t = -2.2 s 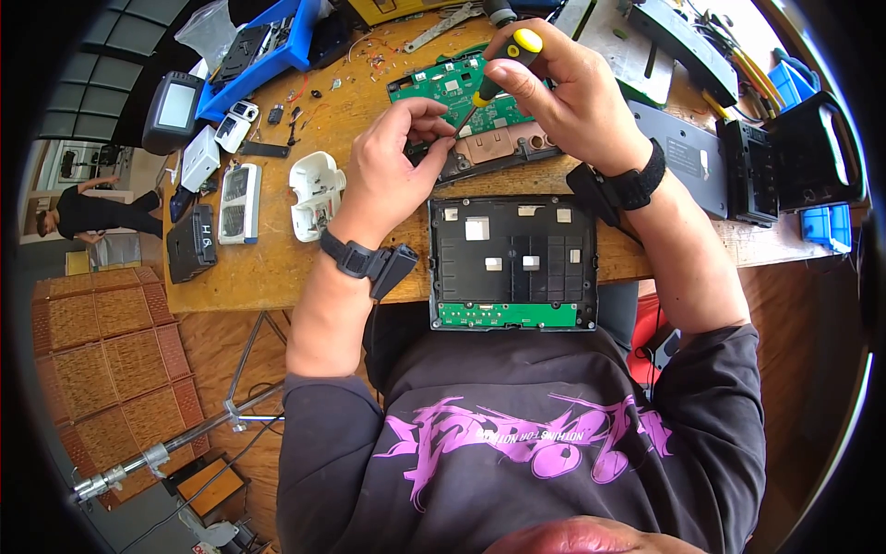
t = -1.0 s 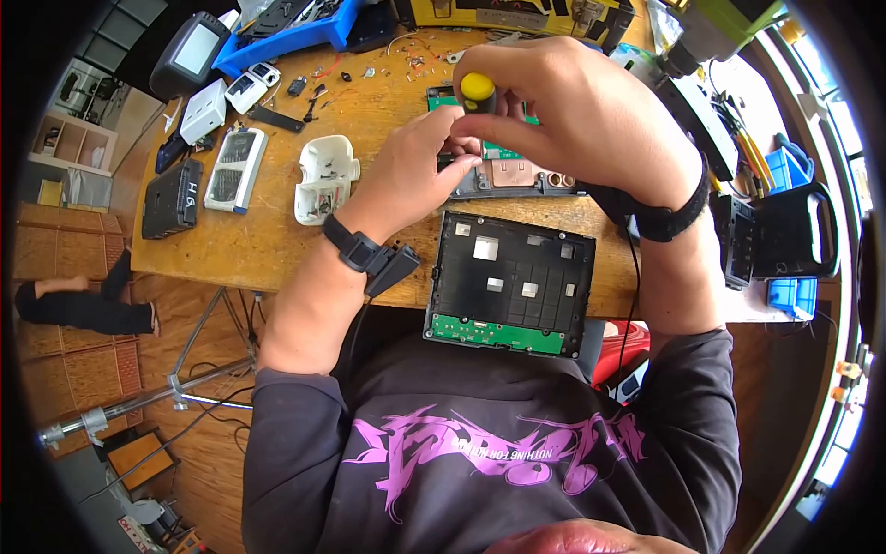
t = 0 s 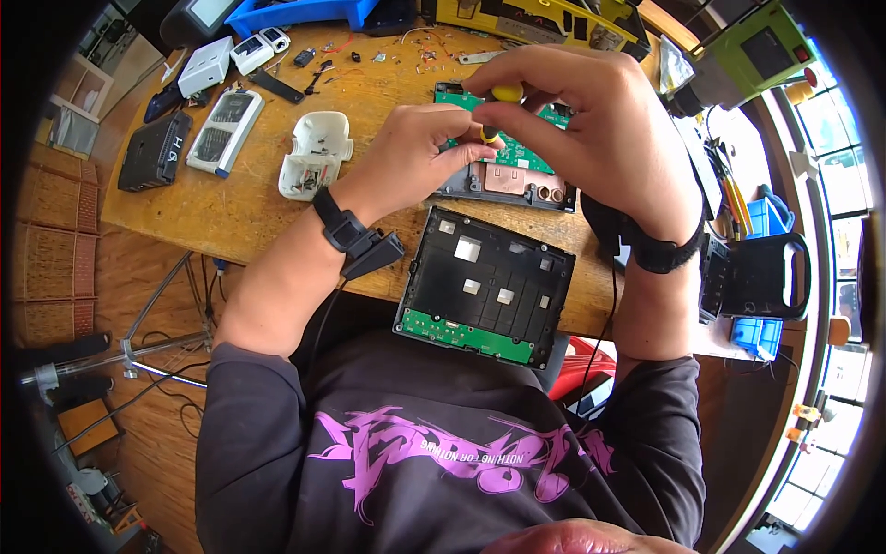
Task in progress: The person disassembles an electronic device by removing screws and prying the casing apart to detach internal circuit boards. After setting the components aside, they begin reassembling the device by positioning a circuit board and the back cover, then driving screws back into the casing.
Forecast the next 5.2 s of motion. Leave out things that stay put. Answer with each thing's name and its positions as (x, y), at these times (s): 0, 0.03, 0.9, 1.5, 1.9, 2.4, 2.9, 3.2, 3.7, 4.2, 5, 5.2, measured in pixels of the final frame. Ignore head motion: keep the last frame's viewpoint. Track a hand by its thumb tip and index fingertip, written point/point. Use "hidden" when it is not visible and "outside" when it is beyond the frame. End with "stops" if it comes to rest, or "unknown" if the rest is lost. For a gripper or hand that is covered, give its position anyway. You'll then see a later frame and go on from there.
yellow and black screwdriver: (493, 125) (493, 125) (494, 124) (500, 129) (492, 120) (504, 130) (499, 124) (503, 129) (511, 130) (508, 124) (502, 132) (505, 123)
right hand: (498, 112)/(478, 77) (499, 111)/(480, 76) (513, 117)/(487, 79) (503, 115)/(535, 92) (503, 117)/(519, 79) (514, 119)/(545, 98) (518, 114)/(523, 82) (511, 121)/(551, 99) (531, 112)/(527, 84) (529, 108)/(559, 91) (512, 149)/(510, 100) (508, 140)/(521, 94)

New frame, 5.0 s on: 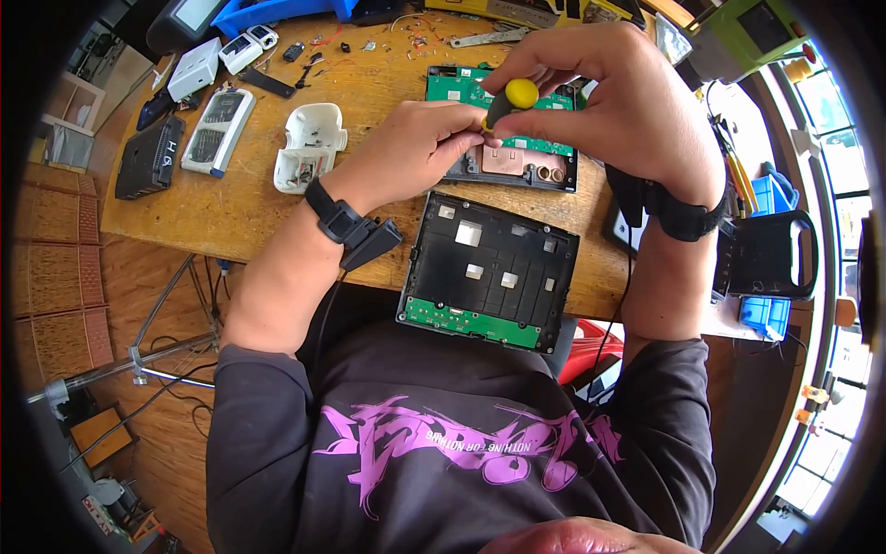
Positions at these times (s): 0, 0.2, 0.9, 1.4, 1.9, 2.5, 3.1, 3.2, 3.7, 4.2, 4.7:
right hand: (507, 128)/(502, 77) (503, 119)/(513, 72) (504, 105)/(524, 81) (500, 101)/(547, 85) (494, 105)/(536, 91) (484, 110)/(526, 99) (473, 114)/(502, 99) (473, 115)/(501, 96) (488, 116)/(500, 90) (502, 105)/(511, 74) (503, 99)/(498, 68)

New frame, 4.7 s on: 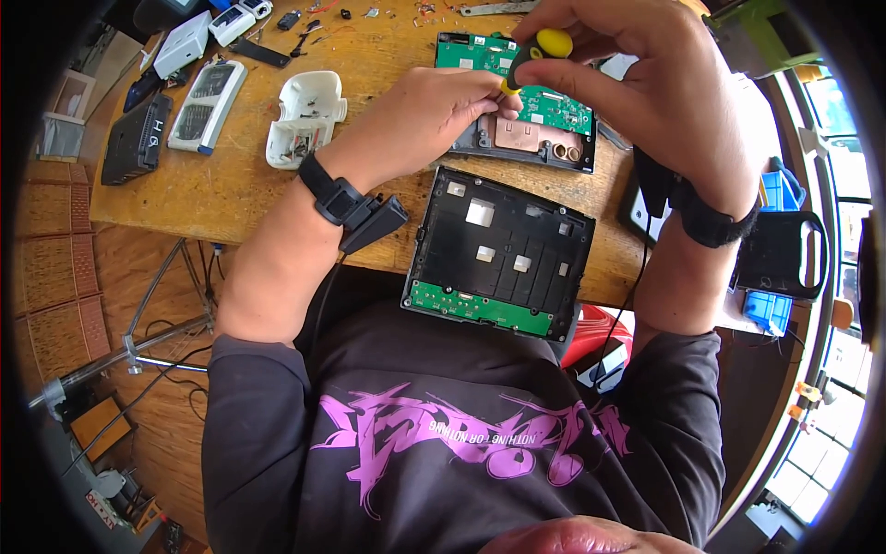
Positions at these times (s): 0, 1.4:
right hand: (540, 68)/(535, 33) (551, 47)/(568, 20)

